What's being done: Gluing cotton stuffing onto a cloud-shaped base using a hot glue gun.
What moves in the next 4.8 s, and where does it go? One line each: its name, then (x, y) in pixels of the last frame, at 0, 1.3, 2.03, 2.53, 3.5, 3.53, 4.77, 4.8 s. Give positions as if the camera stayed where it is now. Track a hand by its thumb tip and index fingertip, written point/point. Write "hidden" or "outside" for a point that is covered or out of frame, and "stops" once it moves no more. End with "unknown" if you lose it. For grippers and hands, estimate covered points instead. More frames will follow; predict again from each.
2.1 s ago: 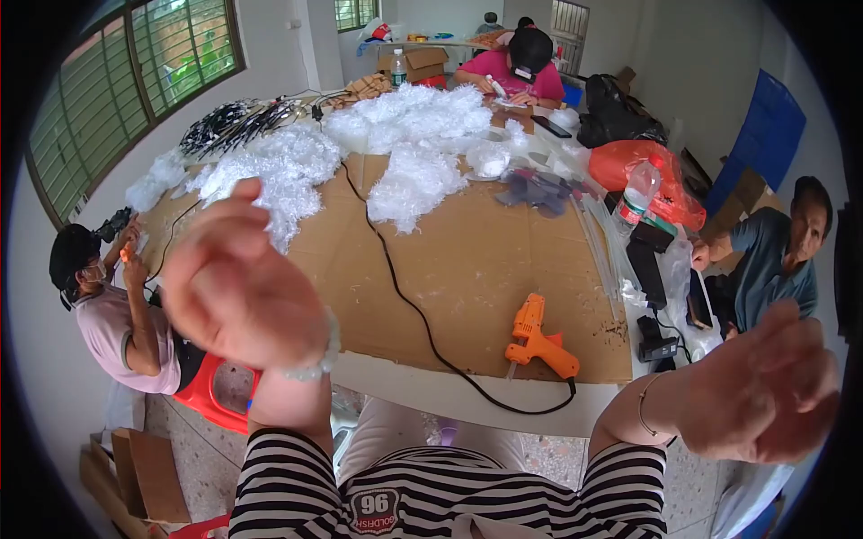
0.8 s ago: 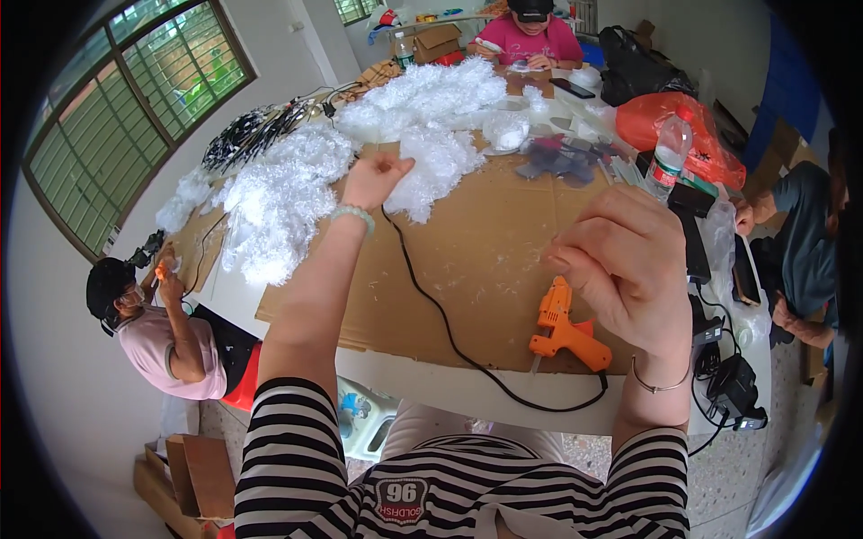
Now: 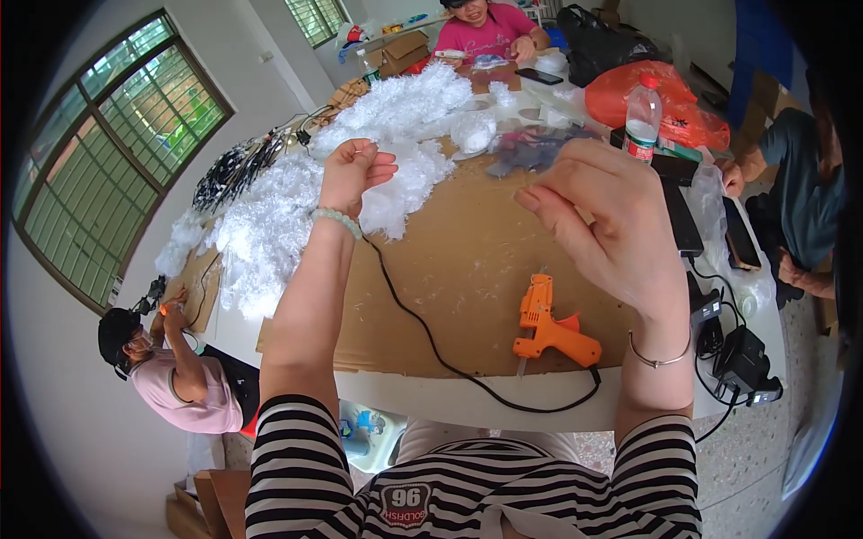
white fluffy cloud-shaped fabric piece: (386, 199) (437, 218) (446, 281) (473, 247) (484, 251) (484, 251) (473, 257) (473, 256)
left hand: (374, 144)/(380, 147) (432, 216)/(430, 206) (414, 298)/(401, 259) (436, 247)/(433, 220) (461, 265)/(462, 248) (465, 271)/(467, 255) (445, 256)/(446, 244) (448, 256)/(450, 243)
right hand: (536, 198)/(548, 192) (468, 241)/(461, 190) (475, 231)/(469, 219) (530, 209)/(526, 197) (563, 226)/(553, 206) (568, 240)/(560, 219) (526, 255)/(520, 246) (522, 249)/(516, 244)

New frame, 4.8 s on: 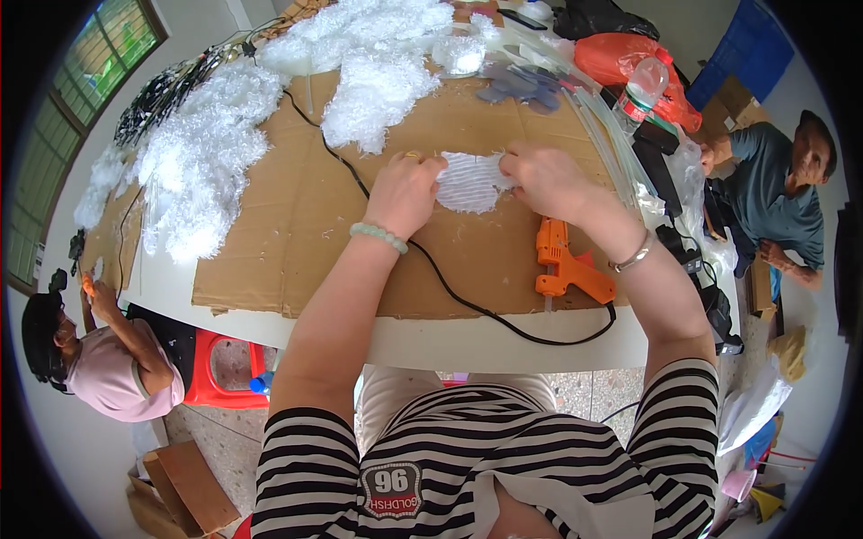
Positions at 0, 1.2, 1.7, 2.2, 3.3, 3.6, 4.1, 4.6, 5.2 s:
white fluffy cloud-shaped fabric piece: (471, 181) (447, 205) (465, 203) (475, 203) (454, 205) stops
clear cloud-shaped plastic sheet: hidden hidden hidden hidden (506, 234) (501, 213) (430, 124) (488, 103) (482, 117)
clear cloud-shaped plastic sheet: hidden hidden hidden hidden (488, 184) (486, 172) (547, 124) (558, 122) (516, 173)
clear cloud-shaped plastic sheet: hidden hidden hidden hidden (493, 188) (490, 176) (551, 127) (561, 125) (521, 176)
left hand: (434, 179)/(438, 164) (491, 249)/(504, 221) (481, 209)/(492, 187) (477, 196)/(485, 185) (463, 176)/(472, 171) (452, 166)/(459, 163) (404, 136)/(401, 121) (463, 105)/(474, 100) (491, 161)/(504, 165)
right hand: (521, 180)/(515, 173) (559, 84)/(555, 65) (553, 93)/(546, 82) (562, 91)/(558, 82) (521, 194)/(494, 181) (511, 169)/(500, 166) (566, 116)/(558, 120) (571, 119)/(560, 111) (540, 165)/(522, 159)

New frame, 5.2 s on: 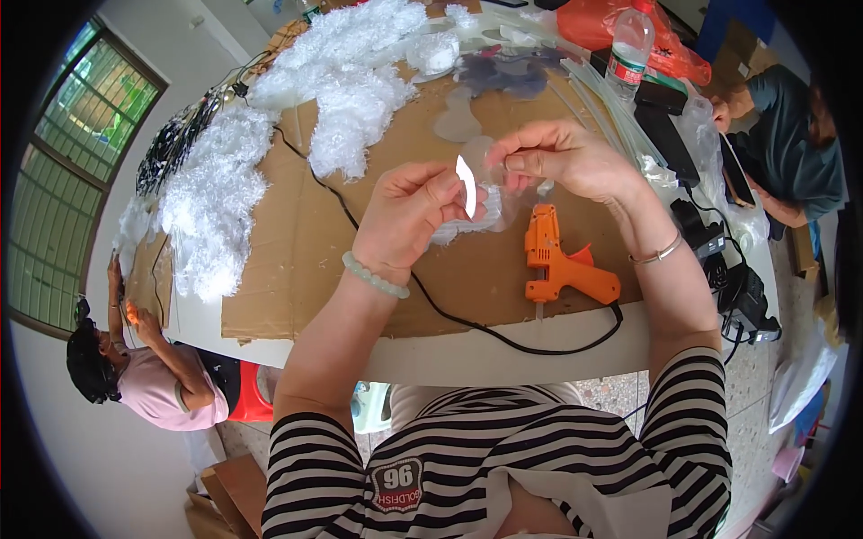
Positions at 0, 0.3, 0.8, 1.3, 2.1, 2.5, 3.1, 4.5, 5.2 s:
white fluffy cloud-shaped fabric piece: (465, 220) (465, 220) (465, 220) (465, 220) (465, 220) (465, 220) (437, 218) (427, 228) (412, 242)
clear cloud-shaped plastic sheet: (483, 179) (469, 208) (399, 173) (383, 159) (430, 183) (449, 185) (442, 212) (439, 218) (431, 225)
clear cloud-shaped plastic sheet: (489, 182) (494, 205) (468, 139) (511, 70) hidden hidden hidden hidden hidden
left hand: (447, 174)/(468, 174) (438, 197)/(468, 195) (379, 174)/(392, 173) (347, 171)/(355, 161) (385, 197)/(381, 172) (397, 205)/(401, 190) (396, 214)/(398, 206) (416, 217)/(433, 206) (415, 208)/(432, 197)
right hand: (510, 165)/(490, 162) (500, 179)/(477, 179) (501, 132)/(487, 126) (530, 69)/(524, 55) (510, 138)/(494, 127) (507, 166)/(490, 162) (503, 206)/(488, 203) (484, 225)/(468, 213) (457, 223)/(457, 217)

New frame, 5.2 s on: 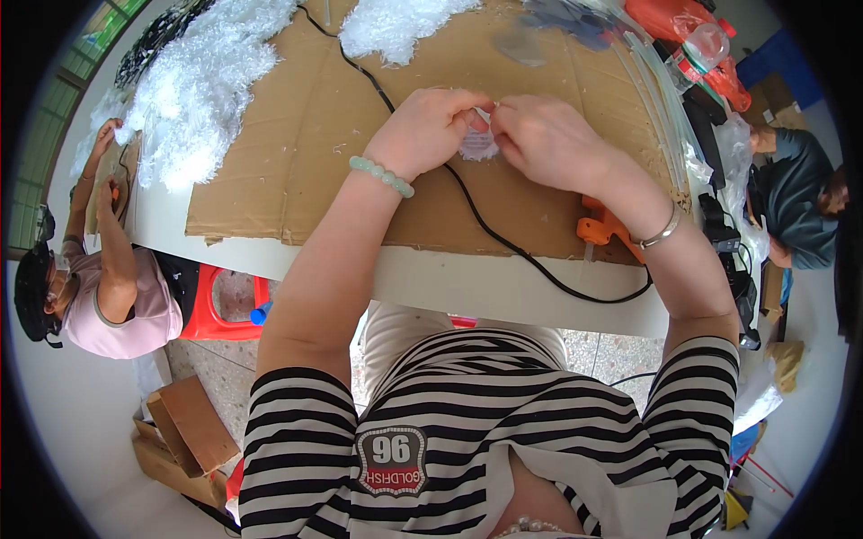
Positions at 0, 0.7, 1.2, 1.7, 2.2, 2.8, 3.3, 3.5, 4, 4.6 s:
white fluffy cloud-shaped fabric piece: (477, 139) (508, 130) (492, 123) (488, 123) (489, 123) (482, 123) (496, 123) stops
clear cloud-shaped plastic sheet: (477, 133) (509, 127) (494, 122) (489, 122) (489, 123) (482, 122) (497, 122) stops
left hand: (467, 109)/(486, 105) (479, 130)/(484, 131) (484, 172)/(490, 160) (497, 173)/(493, 155) (497, 170)/(485, 160) (493, 171)/(493, 155) (494, 161)/(480, 156) (494, 160)/(484, 154) (489, 155)/(485, 147) (491, 156)/(490, 146)
right hand: (506, 138)/(508, 132) (557, 142)/(547, 133) (568, 147)/(555, 133) (530, 104)/(495, 97) (531, 104)/(493, 100) (521, 114)/(487, 108) (595, 95)/(564, 79) (593, 120)/(561, 106) (579, 151)/(550, 144) (575, 156)/(546, 150)

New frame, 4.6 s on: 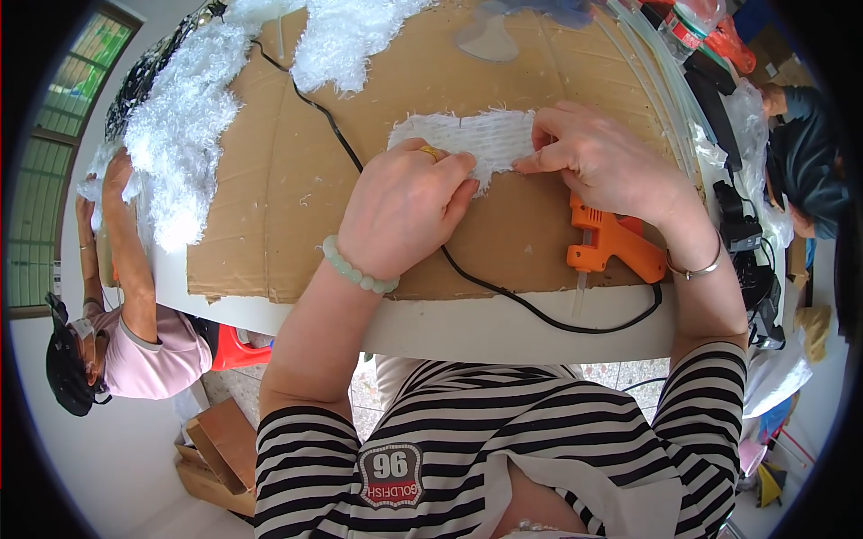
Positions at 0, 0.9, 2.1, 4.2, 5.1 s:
white fluffy cloud-shaped fabric piece: (471, 140) (457, 142) (467, 139) (453, 145) (452, 145)
orange hot glue gun: (604, 236) (604, 236) (640, 187) (548, 123) (545, 123)
clear cloud-shaped plastic sheet: (471, 140) (457, 142) (467, 139) (453, 145) (452, 145)
left hand: (465, 183)/(461, 172) (474, 193)/(457, 191) (484, 192)/(465, 189) (471, 206)/(454, 201) (469, 202)/(452, 203)
right hand: (566, 164)/(530, 162) (558, 157)/(520, 149) (660, 229)/(653, 195) (564, 149)/(574, 156) (565, 148)/(569, 146)

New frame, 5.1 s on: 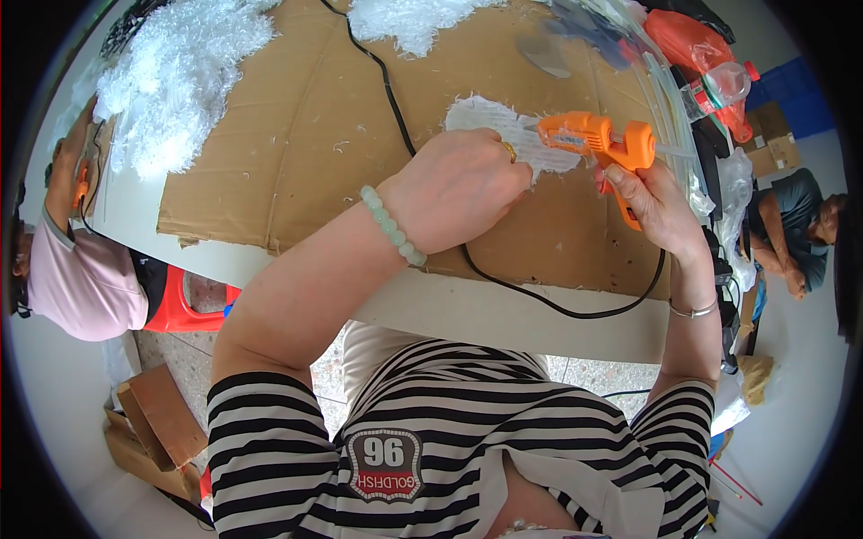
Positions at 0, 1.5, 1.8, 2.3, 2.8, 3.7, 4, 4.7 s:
orange hot glue gun: (600, 141) (550, 116) (548, 115) (556, 111) (551, 117) (623, 149) (638, 189) (675, 211)
left hand: (513, 191)/(495, 188) (501, 200)/(498, 198) (501, 201)/(500, 195) (501, 202)/(505, 192) (498, 202)/(505, 191) (504, 201)/(501, 193) (507, 187)/(507, 176) (498, 76)/(503, 65)
right hand: (610, 167)/(602, 166) (558, 144)/(563, 156) (554, 144)/(563, 155) (561, 140)/(566, 152) (559, 144)/(568, 157) (626, 187)/(614, 156) (630, 226)/(634, 197) (656, 254)/(662, 210)

